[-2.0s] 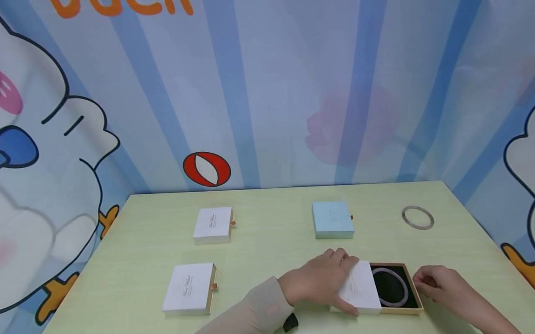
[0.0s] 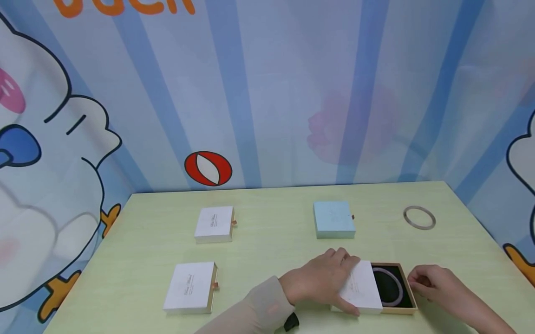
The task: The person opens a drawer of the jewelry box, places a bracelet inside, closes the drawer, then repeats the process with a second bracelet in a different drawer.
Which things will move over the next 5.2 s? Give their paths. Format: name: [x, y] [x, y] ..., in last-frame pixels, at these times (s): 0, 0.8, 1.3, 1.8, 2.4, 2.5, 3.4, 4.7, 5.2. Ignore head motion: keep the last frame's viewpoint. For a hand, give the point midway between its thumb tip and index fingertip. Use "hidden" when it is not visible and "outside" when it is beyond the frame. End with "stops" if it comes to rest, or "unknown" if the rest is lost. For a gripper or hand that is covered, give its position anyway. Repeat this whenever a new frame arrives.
right hand: [396, 274] [391, 275] [390, 274] [390, 274] [389, 274] [389, 274] [387, 274] [382, 274] [381, 274]

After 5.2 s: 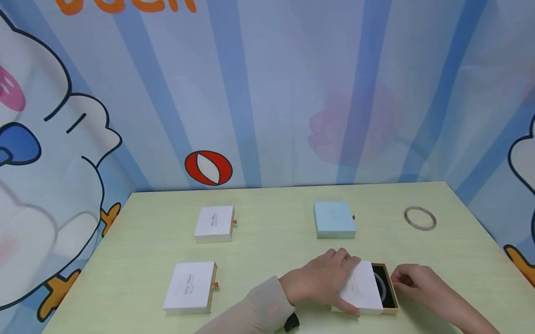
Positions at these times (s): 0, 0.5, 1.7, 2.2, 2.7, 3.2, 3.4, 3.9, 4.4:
white jewelry box with sliding drawer: [364, 289] [364, 288] [359, 287] [357, 287] stops
left hand: [352, 277] [352, 277] [352, 277] [352, 277] [352, 277] [352, 277] [352, 277] [356, 272] [351, 250]

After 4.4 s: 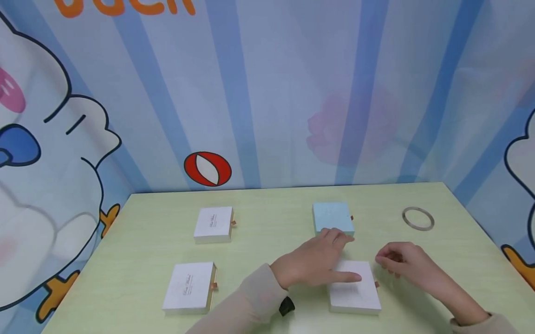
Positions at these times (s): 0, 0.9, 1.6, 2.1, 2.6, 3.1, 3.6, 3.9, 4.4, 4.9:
left hand: [349, 250] [334, 220] [334, 213] stops
right hand: [366, 253] [351, 214] [343, 213] [343, 216] [344, 216] [345, 216] [346, 216] [347, 216] [349, 216] [352, 216]

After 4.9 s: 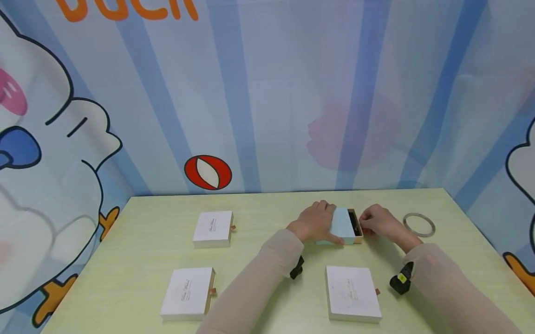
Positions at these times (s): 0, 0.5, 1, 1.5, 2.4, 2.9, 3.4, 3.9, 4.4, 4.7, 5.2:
right hand: [352, 221] [355, 221] [358, 221] [358, 221] [363, 221] [366, 220] [368, 220] [369, 220] stops

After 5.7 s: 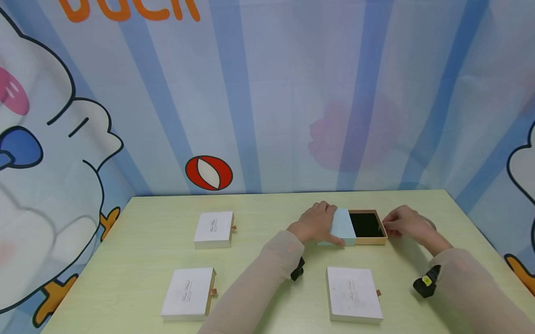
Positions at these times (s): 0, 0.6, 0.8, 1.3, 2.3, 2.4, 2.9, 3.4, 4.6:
gray bangle bracelet: [424, 225] [424, 225] [424, 225] [424, 225] [420, 225] [420, 225] [420, 224] [417, 218] [388, 214]
right hand: [374, 221] [380, 214] [387, 210] [401, 210] [401, 224] [401, 224] [402, 223] [401, 211] [373, 207]

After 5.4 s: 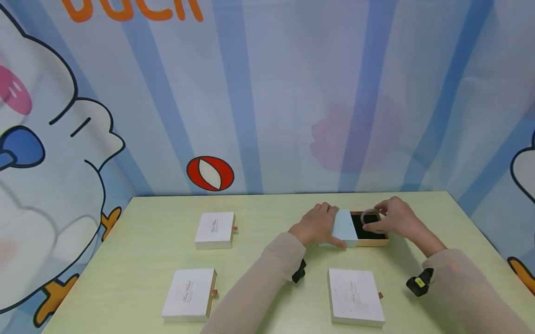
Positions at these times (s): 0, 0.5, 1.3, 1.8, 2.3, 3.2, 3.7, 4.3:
right hand: [360, 214] [355, 216] [353, 221] [353, 223] [359, 212] [375, 222] stops

